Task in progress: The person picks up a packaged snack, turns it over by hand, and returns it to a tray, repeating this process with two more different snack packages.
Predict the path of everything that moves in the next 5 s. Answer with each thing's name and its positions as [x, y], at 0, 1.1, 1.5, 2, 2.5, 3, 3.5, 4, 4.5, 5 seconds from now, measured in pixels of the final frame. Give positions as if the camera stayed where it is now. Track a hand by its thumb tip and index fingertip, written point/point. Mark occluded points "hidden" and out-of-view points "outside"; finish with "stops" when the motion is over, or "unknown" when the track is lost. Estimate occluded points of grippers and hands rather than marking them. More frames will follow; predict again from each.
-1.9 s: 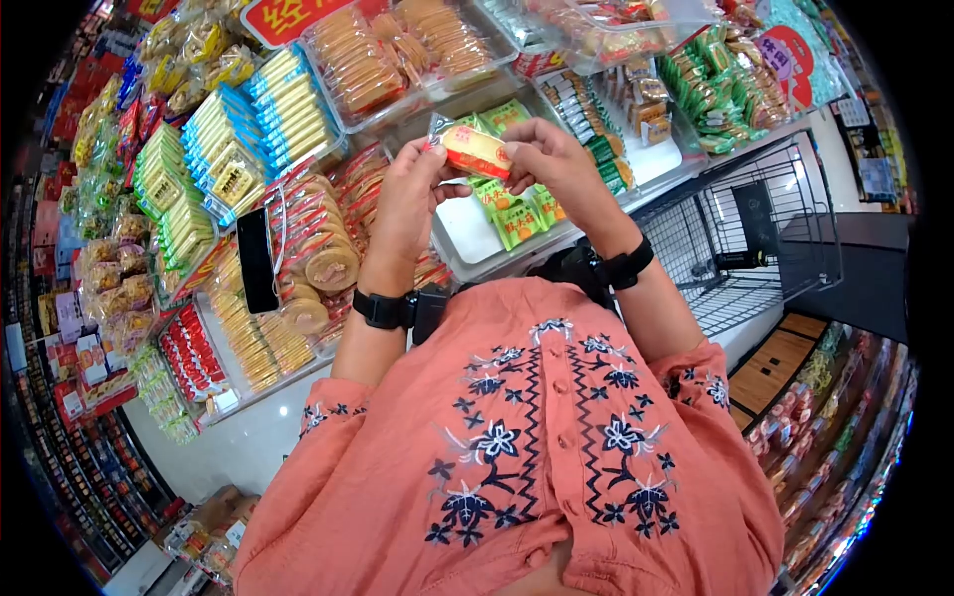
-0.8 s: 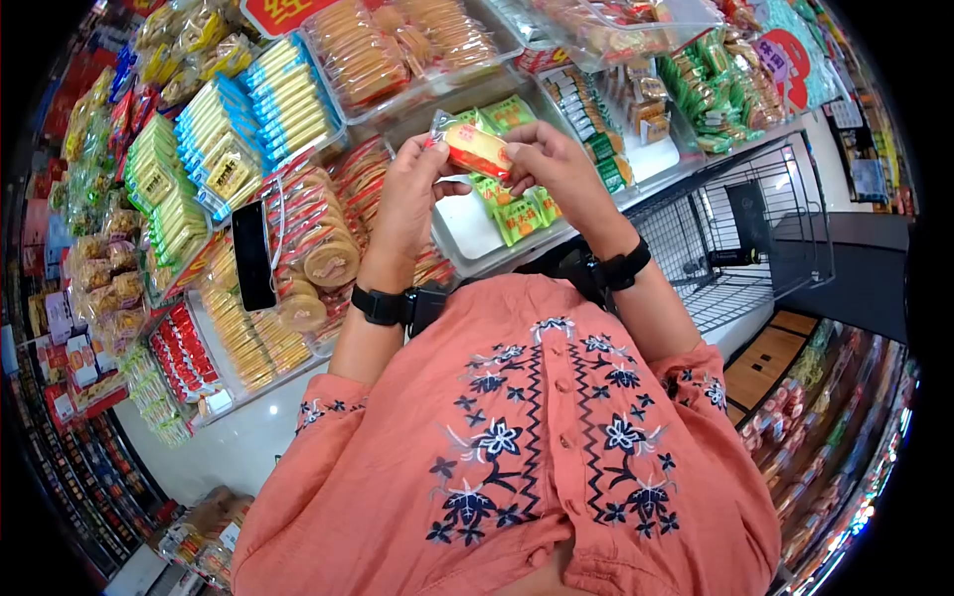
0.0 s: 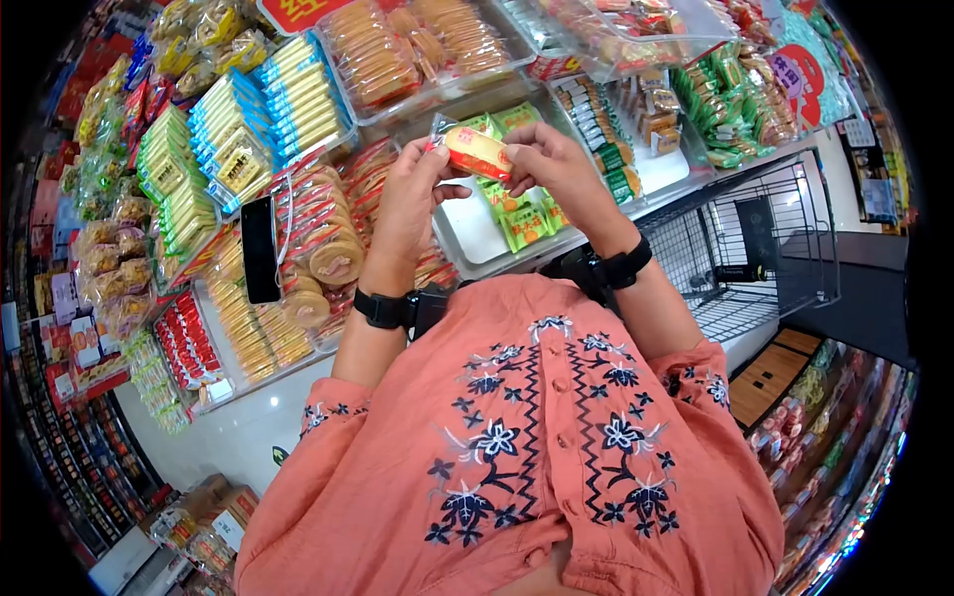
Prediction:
red and yellow biscuit packet: [475, 152] [474, 149] [473, 148] [482, 144] [492, 127] [491, 157] [493, 159] [453, 97] [389, 88] [390, 90]
red and yellow biscuit packet: hidden hidden [490, 168] [490, 168] [490, 168] [490, 168] [495, 170] [457, 110] [394, 98] [394, 99]
left hand: [439, 148]/[451, 145] [439, 148]/[448, 144] [443, 153]/[448, 149] [457, 152]/[456, 150] [475, 134]/[462, 136] [476, 162]/[457, 168] [482, 157]/[458, 165] [433, 117]/[409, 100] [376, 104]/[350, 95] [375, 106]/[348, 90]
right hand: [511, 150]/[503, 147] [509, 144]/[505, 138] [508, 139]/[506, 133] [517, 126]/[509, 124] [535, 116]/[519, 107] [520, 146]/[515, 139] [515, 147]/[514, 143] [491, 94]/[486, 81] [424, 81]/[417, 62] [423, 82]/[416, 62]

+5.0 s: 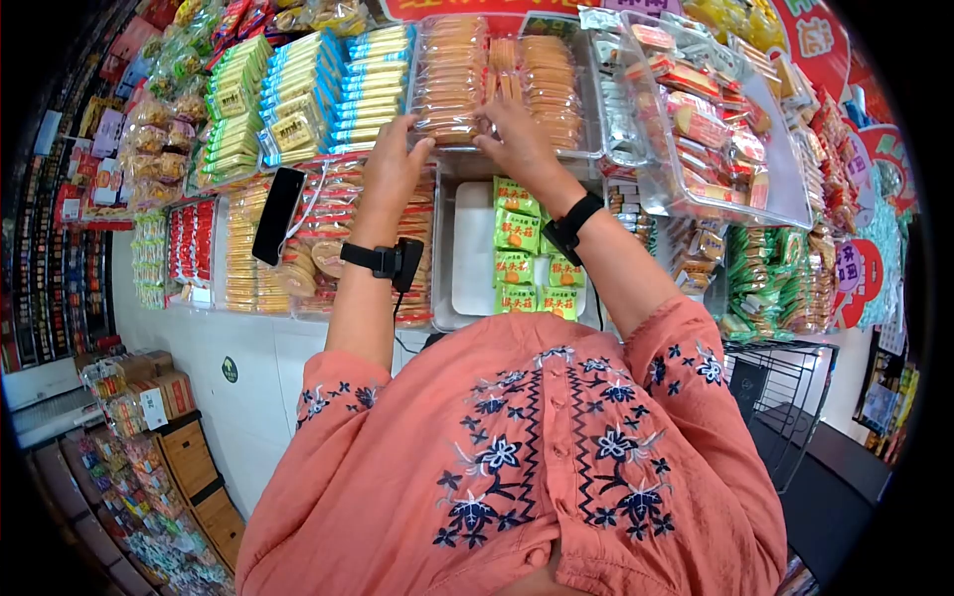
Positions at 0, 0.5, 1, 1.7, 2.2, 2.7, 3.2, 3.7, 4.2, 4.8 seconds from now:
red and yellow biscuit packet: hidden hidden hidden hidden hidden hidden [765, 125] [733, 156] [606, 192] [570, 217]
left hand: [427, 139]/[410, 112] [450, 161]/[437, 121] [446, 161]/[429, 124] [464, 150]/[435, 105] [547, 225]/[546, 206] [555, 216]/[552, 199] [560, 212]/[559, 194] [636, 189]/[616, 130] [536, 174]/[546, 144] [510, 192]/[527, 182]
right hand: [479, 137]/[482, 115] [475, 145]/[480, 129] [478, 143]/[482, 134] [502, 182]/[503, 150] [699, 219]/[680, 204] [742, 136]/[741, 120] [754, 140]/[739, 132] [744, 190]/[738, 146] [568, 265]/[557, 236] [595, 187]/[577, 169]

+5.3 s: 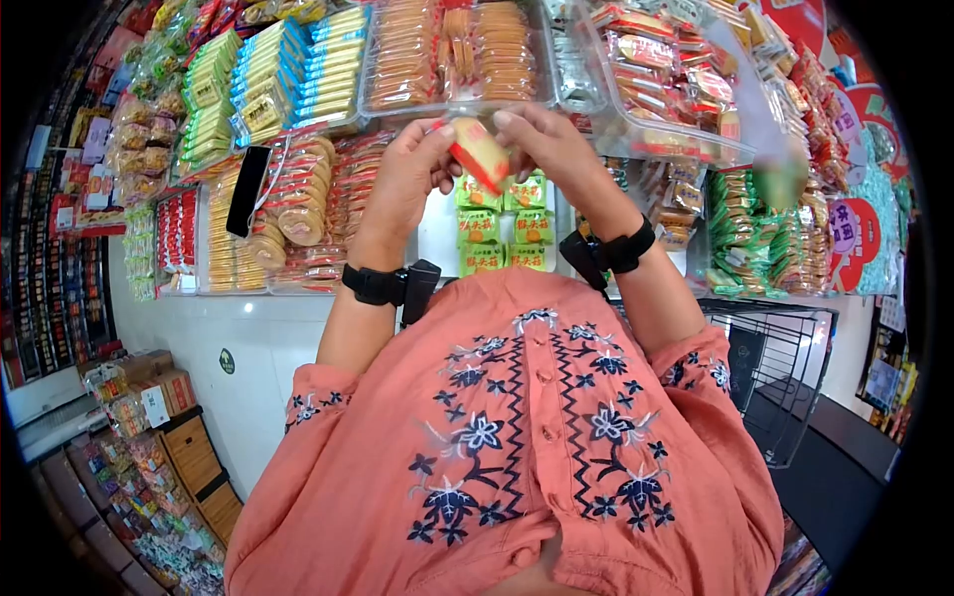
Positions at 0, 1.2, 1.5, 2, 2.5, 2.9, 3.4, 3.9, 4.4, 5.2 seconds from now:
red and yellow biscuit packet: [479, 153] [480, 167] [480, 179] stops
red and yellow biscuit packet: hidden hidden hidden hidden hidden [674, 21] outside [537, 76] [484, 123] [475, 153]
left hand: [449, 130]/[457, 131] [457, 174]/[456, 177] [460, 182]/[456, 188] [452, 181]/[436, 174] [457, 158]/[448, 147] [455, 161]/[447, 152] [454, 153]/[449, 145] [431, 92]/[484, 106] [428, 133]/[451, 116] [459, 141]/[462, 135]
right hand: [499, 124]/[492, 128] [523, 160]/[523, 157] [532, 173]/[527, 174] [689, 60]/[661, 43] [687, 6]/outside [687, 37]/[684, 17] outside [594, 58]/[580, 51] [539, 117]/[514, 84] [501, 123]/[485, 110]

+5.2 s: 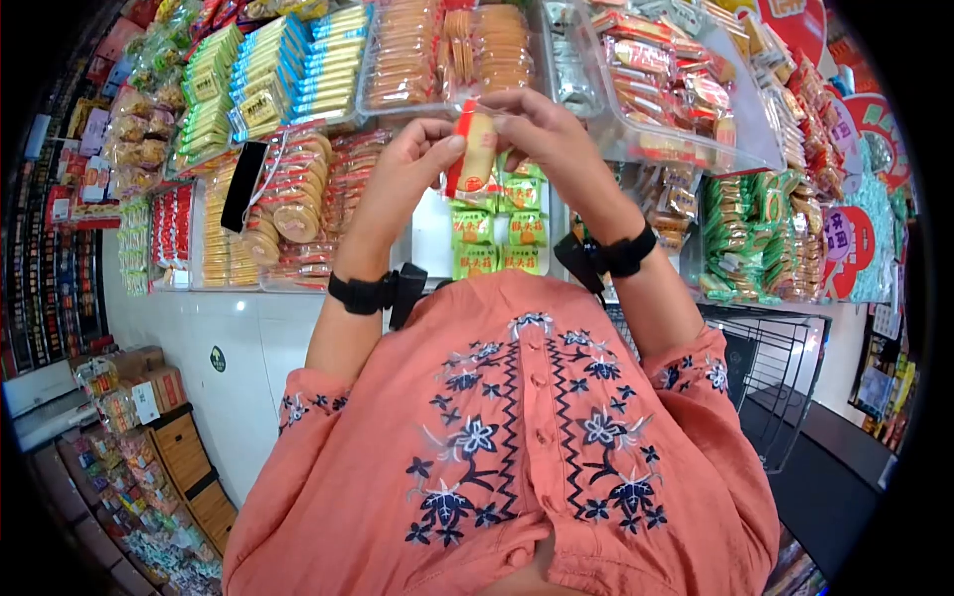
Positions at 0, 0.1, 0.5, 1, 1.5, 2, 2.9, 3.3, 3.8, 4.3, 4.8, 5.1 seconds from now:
red and yellow biscuit packet: [473, 152] [461, 171] [458, 160] [471, 180] stops
red and yellow biscuit packet: hidden hidden hidden hidden hidden outside [645, 24] [667, 13] [565, 41] [446, 121] [448, 121] [461, 122]
left hand: [456, 140]/[459, 134] [455, 134]/[457, 131] [433, 154]/[431, 152] [449, 185]/[436, 187] [444, 188]/[428, 186] [448, 138]/[444, 135] [449, 150]/[447, 147] [449, 153]/[448, 151] [420, 93]/[463, 102] [418, 128]/[435, 121] [428, 121]/[438, 116] [415, 119]/[437, 122]
right hand: [499, 122]/[483, 110] [477, 132]/[466, 119] [489, 155]/[488, 154] [492, 170]/[496, 168] [497, 171]/[505, 158] [640, 76]/[625, 79] [667, 31]/[676, 41] [689, 15]/[690, 23] [638, 43]/[629, 50] [503, 116]/[498, 122] [494, 126]/[486, 136] [503, 119]/[498, 129]

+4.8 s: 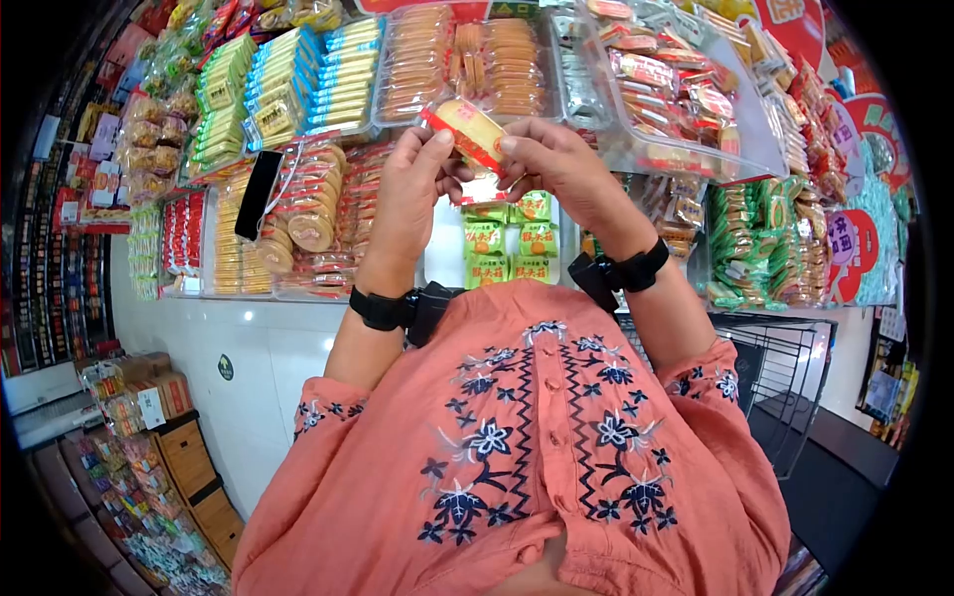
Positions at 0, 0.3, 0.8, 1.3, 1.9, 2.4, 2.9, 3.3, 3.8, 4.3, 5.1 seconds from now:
red and yellow biscuit packet: [467, 134] [478, 135] [480, 138] [477, 143] [474, 147] [481, 157] [480, 186] stops
left hand: [446, 133]/[455, 129] [433, 132]/[454, 135] [433, 137]/[449, 144] [436, 137]/[443, 141] [448, 162]/[444, 142] [455, 161]/[453, 155] [460, 183]/[447, 181] [459, 189]/[443, 184] [447, 152]/[438, 144] [449, 158]/[441, 149] [451, 167]/[446, 160]
right hand: [509, 139]/[501, 149] [518, 132]/[512, 142] [519, 128]/[510, 141] [516, 130]/[510, 144] [516, 153]/[514, 139] [511, 153]/[509, 141] [499, 172]/[506, 175] [501, 175]/[509, 175] [563, 163]/[559, 179] [709, 25]/[706, 26] [703, 68]/[704, 59]

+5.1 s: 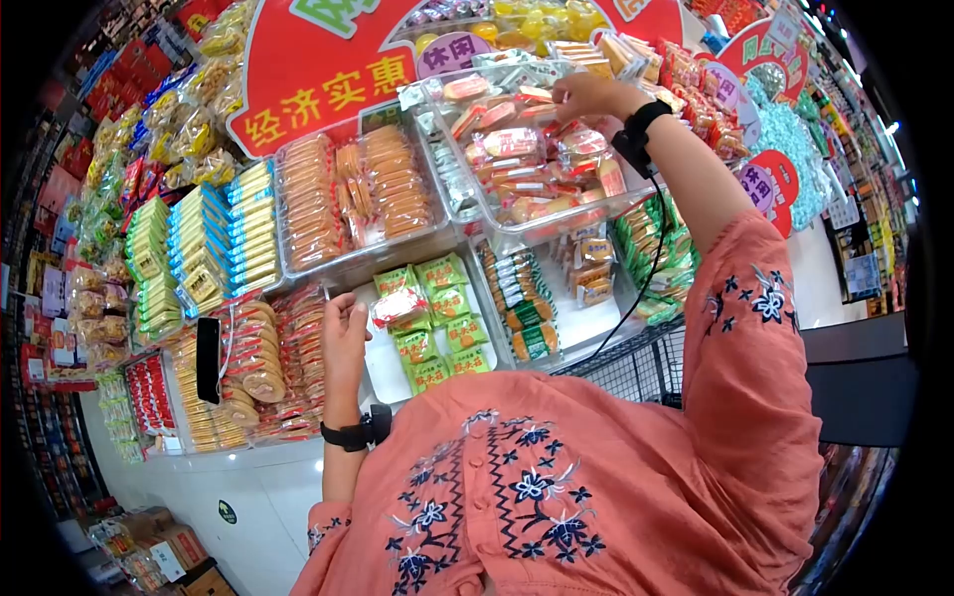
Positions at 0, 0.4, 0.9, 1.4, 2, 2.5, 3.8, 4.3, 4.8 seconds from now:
red and yellow biscuit packet: [540, 112] [558, 82] [394, 293] [383, 299] [382, 294] [391, 302] [397, 303] stops
left hand: [362, 306]/[357, 298] [369, 306]/[367, 297] [331, 302]/[356, 297] [350, 305]/[360, 296] [358, 300]/[349, 290] [377, 302]/[366, 306] [400, 336]/[372, 298] [399, 338]/[375, 304] [405, 336]/[386, 301]
right hand: [563, 115]/[563, 103] [590, 61]/[580, 93] [438, 252]/[426, 280] [421, 301]/[402, 261] [407, 279]/[405, 259] [407, 291]/[415, 278] [421, 320]/[419, 281] [424, 320]/[413, 282] [425, 320]/[413, 287]

